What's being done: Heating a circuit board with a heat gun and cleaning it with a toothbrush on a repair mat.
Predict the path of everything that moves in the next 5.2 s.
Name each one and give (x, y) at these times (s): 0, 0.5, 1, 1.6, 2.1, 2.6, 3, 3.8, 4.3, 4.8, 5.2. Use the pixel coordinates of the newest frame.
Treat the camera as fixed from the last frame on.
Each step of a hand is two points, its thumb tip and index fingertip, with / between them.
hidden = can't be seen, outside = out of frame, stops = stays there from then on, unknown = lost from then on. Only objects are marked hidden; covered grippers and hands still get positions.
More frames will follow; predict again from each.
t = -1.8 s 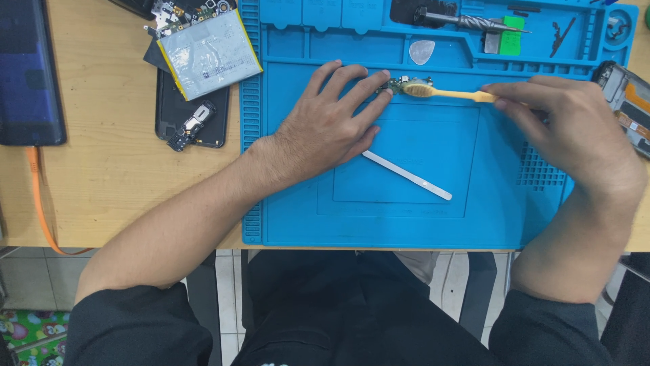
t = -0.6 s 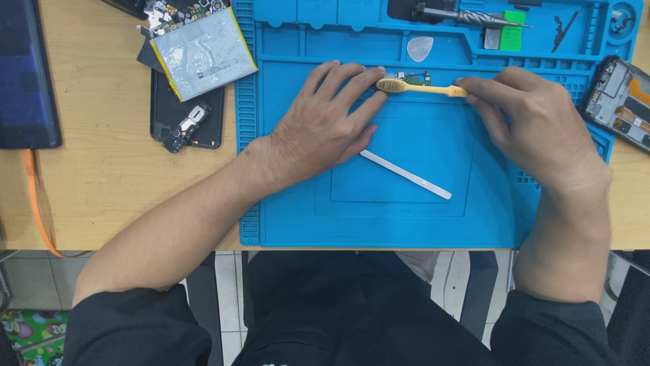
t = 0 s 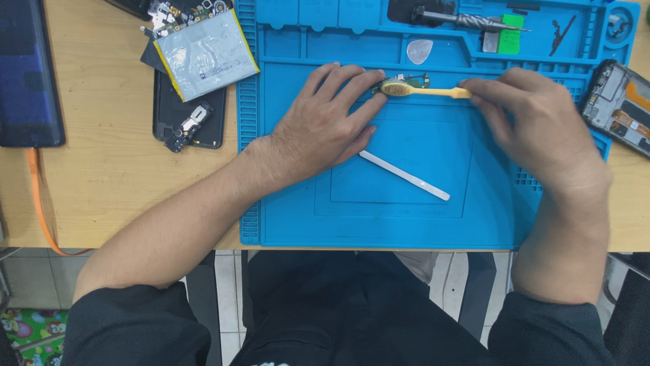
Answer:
yellow toothbrush: (444, 93) (440, 88) (445, 88) (452, 85) (447, 81) (440, 86) (450, 77) (439, 84) (465, 67) (434, 86) (449, 74)
right hand: (480, 99)/(472, 78) (477, 101)/(467, 76) (483, 100)/(473, 76) (486, 97)/(477, 75) (490, 90)/(479, 70) (488, 88)/(477, 72) (489, 86)/(479, 69) (491, 79)/(477, 66) (503, 71)/(493, 57) (479, 80)/(467, 68) (487, 82)/(476, 66)

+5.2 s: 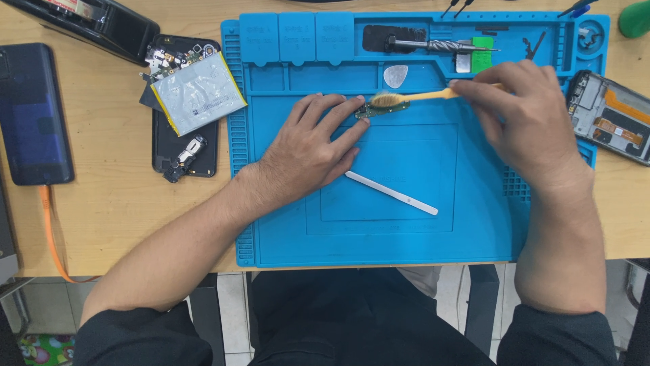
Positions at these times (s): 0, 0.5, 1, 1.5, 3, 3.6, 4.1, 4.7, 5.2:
yellow toothbrush: (429, 96) (426, 101) (443, 94) (438, 103) (417, 108) (417, 109) (416, 108) (433, 96) (423, 102)
right hand: (466, 101)/(452, 87) (470, 102)/(458, 86) (477, 103)/(467, 86) (477, 109)/(464, 93) (460, 111)/(444, 96) (461, 105)/(447, 93) (458, 102)/(443, 93) (469, 94)/(454, 85) (461, 106)/(447, 92)

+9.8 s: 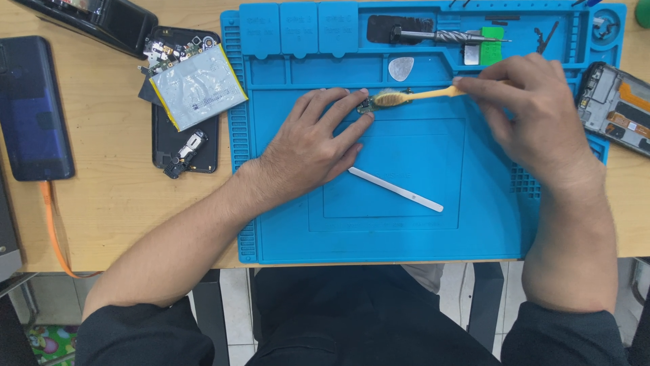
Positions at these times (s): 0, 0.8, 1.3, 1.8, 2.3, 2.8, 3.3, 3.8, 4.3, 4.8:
yellow toothbrush: (434, 94) (421, 103) (434, 96) (421, 101) (431, 97) (419, 100) (432, 87) stops
right hand: (469, 99)/(454, 85) (464, 103)/(448, 89) (472, 99)/(457, 86) (463, 105)/(448, 88) (471, 102)/(457, 85) (459, 102)/(445, 86) (468, 88)/(459, 71) stops

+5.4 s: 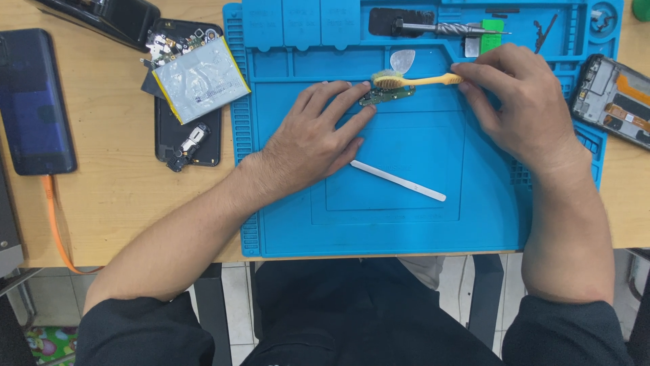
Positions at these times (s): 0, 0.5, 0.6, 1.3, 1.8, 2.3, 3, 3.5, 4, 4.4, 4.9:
yellow toothbrush: (430, 80) (429, 79) (428, 78) (406, 79) (387, 101) (383, 106) stops
small narrow green circuit board: (388, 96) (387, 94) (386, 92) (383, 105) (372, 110) (409, 84) (385, 68) (393, 67) (385, 77) stops
left hand: (359, 135)/(371, 107) (358, 135)/(370, 107) (359, 135)/(371, 106) (361, 125)/(363, 112) (359, 117)/(374, 118) (394, 87)/(413, 83) (370, 69)/(391, 57) (374, 69)/(389, 57) (371, 77)/(376, 65) (247, 109)/(188, 45) (240, 101)/(188, 47)
right hand: (461, 82)/(457, 64) (461, 83)/(456, 64) (461, 81)/(456, 65) (439, 77)/(436, 73) (411, 105)/(409, 100) (419, 106)/(414, 87) (407, 76)/(401, 70) (415, 69)/(410, 63) (410, 79)/(412, 80) (410, 79)/(412, 77) (409, 81)/(409, 75)

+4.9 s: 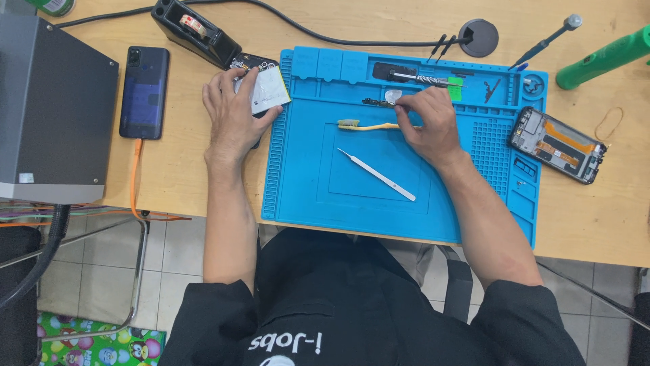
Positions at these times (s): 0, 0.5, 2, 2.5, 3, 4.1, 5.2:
silver phone battery with yellow edges: (261, 91) (273, 94) (349, 147) stops
phone motherboard: (252, 69) (252, 69) (251, 83) (249, 86) (384, 100) (389, 116) (393, 109)
left hand: (282, 108)/(257, 70) (289, 113)/(264, 79) (254, 86)/(234, 73) (251, 87)/(237, 83) (377, 91)/(380, 85) (381, 118)/(387, 111) (379, 111)/(384, 104)

